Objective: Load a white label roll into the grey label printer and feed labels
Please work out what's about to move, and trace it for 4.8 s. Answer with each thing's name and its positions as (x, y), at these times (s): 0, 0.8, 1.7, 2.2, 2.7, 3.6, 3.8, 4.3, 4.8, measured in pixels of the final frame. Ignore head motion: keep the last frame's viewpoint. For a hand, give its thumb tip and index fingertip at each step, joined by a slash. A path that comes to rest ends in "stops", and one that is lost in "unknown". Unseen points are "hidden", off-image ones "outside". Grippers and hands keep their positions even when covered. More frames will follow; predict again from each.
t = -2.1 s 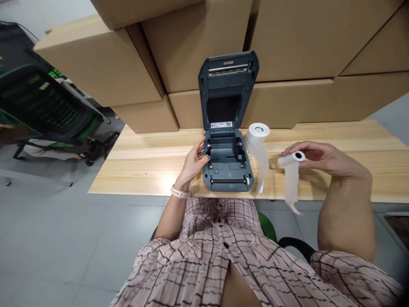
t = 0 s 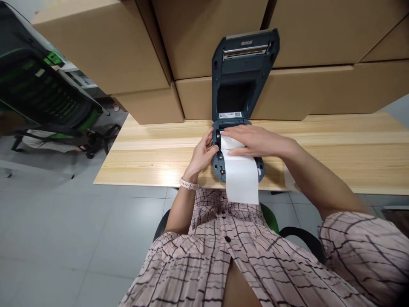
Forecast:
grey label printer: (236, 119) (236, 119) (236, 138) (236, 147) (237, 147) (239, 145) (238, 147) (239, 148) (241, 124)
left hand: (219, 147)/(216, 125) (218, 144)/(216, 128) (231, 178)/(206, 155) (222, 170)/(201, 150) (230, 163)/(213, 147) (241, 193)/(232, 205) (205, 174)/(211, 176) (224, 179)/(212, 158) (220, 122)/(213, 103)
right hand: (228, 156)/(220, 141) (224, 187)/(219, 165) unknown

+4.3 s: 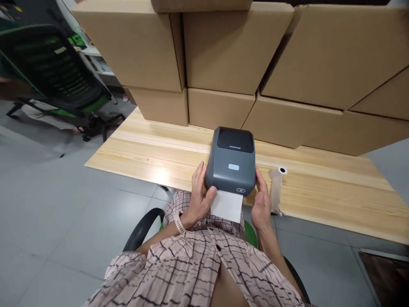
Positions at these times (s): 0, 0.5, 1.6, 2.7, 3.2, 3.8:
grey label printer: (232, 160) (238, 139) (235, 133) stops
large white label roll: (230, 153) (230, 153) (228, 153) (262, 146) stops
small white paper roll: (279, 173) (279, 173) (279, 173) (279, 173) (242, 169) (227, 161)
left hand: (213, 187)/(206, 165) (219, 133)/(217, 115) (211, 156)/(215, 150) (213, 155)/(215, 145) (213, 155)/(215, 146) (215, 154)/(208, 138)
right hand: (258, 193)/(256, 170) (277, 132)/(289, 99) (222, 163)/(214, 131) (283, 176)/(284, 160) (246, 177)/(232, 165) (225, 169)/(220, 169)

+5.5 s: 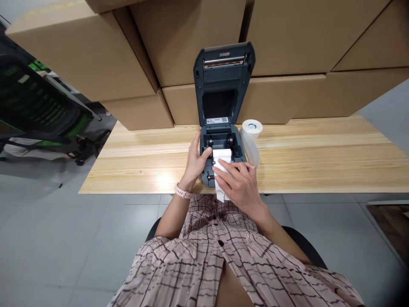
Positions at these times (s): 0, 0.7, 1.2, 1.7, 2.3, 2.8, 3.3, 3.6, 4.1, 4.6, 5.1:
grey label printer: (220, 125) (221, 122) (222, 151) (223, 151) (223, 151) (223, 152) (225, 144) (223, 129) (225, 132) (224, 127) (222, 125)
left hand: (212, 147)/(202, 130) (224, 178)/(196, 152) (217, 187)/(188, 155) (214, 174)/(196, 155) (237, 189)/(236, 198) (191, 174)/(197, 173) (199, 145)/(198, 140) (213, 150)/(205, 136) unknown
right hand: (216, 173)/(214, 168) (272, 40)/(242, 47) (242, 166)/(229, 153) (243, 166)/(228, 154) (242, 165)/(228, 155) (237, 170)/(226, 159) (265, 139)/(264, 86) (256, 66)/(262, 29) (227, 140)/(219, 140) (224, 119)/(217, 121) (226, 114)/(218, 118)

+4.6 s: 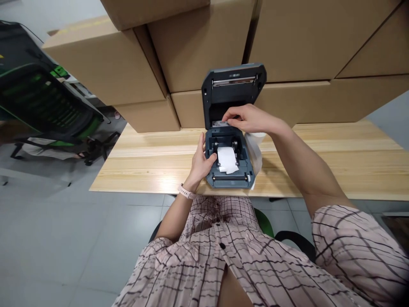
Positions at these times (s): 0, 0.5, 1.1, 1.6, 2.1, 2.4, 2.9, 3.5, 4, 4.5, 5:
large white label roll: (256, 137) (256, 137) (256, 137) (256, 137) (256, 137) (256, 137) (256, 137) (256, 137) (256, 137) (269, 126) (226, 149)
small white paper roll: (225, 151) (225, 151) (225, 154) (239, 155) (229, 177) (228, 178) (290, 164) (275, 172) (275, 153) stops
left hand: (218, 153)/(203, 131) (218, 152)/(205, 132) (217, 154)/(203, 132) (218, 152)/(205, 132) (217, 153)/(208, 133) (211, 156)/(211, 132) (210, 156)/(212, 136) (211, 155)/(210, 136) (211, 154)/(209, 134) (212, 155)/(206, 131) (211, 155)/(202, 131)
right hand: (230, 123)/(223, 124) (232, 118)/(224, 121) (227, 155)/(220, 153) (245, 157)/(239, 153) (231, 194)/(219, 173) (233, 184)/(223, 176) (291, 170)/(279, 160) (279, 174)/(272, 170) (278, 151)/(273, 136) (266, 134)/(257, 118) (222, 161)/(217, 148)

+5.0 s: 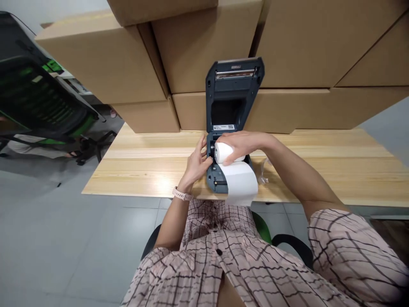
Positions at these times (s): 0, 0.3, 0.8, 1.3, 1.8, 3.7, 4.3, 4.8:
grey label printer: (229, 130) (229, 130) (229, 130) (229, 130) (226, 130) (232, 160) stops
left hand: (212, 158)/(204, 133) (212, 158)/(206, 134) (212, 156)/(210, 140) (213, 155)/(207, 142) (226, 184)/(201, 160) (229, 203)/(222, 217) (213, 183)/(202, 162) (206, 182)/(206, 162)
right hand: (223, 165)/(218, 151) (216, 163)/(216, 150) (220, 207)/(212, 176) (214, 208)/(209, 176) (280, 58)/(269, 47) (241, 177)/(232, 167) (257, 184)/(258, 163) (270, 180)/(256, 161)

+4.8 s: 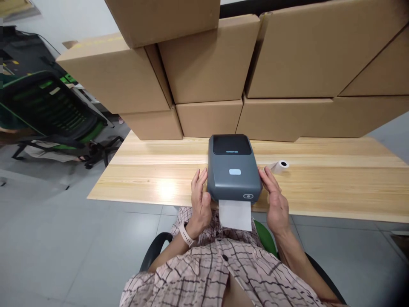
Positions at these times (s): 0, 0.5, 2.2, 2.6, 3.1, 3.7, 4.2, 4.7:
grey label printer: (233, 167) (233, 145) (230, 140) stops
large white label roll: (229, 161) (229, 161) (265, 136) (259, 145) stops
small white paper roll: (280, 167) (280, 167) (280, 167) (280, 167) (261, 168) (234, 170) (227, 170) (227, 169)
left hand: (207, 191)/(207, 171) (215, 156)/(209, 143) (211, 167)/(214, 156) (211, 167)/(215, 155) (211, 167)/(215, 155) (212, 166)/(214, 154) (212, 167)/(214, 154) (214, 164)/(210, 152)
right hand: (272, 192)/(258, 171) (263, 119)/(268, 86) (261, 140)/(262, 122) (261, 149)/(260, 130) unknown

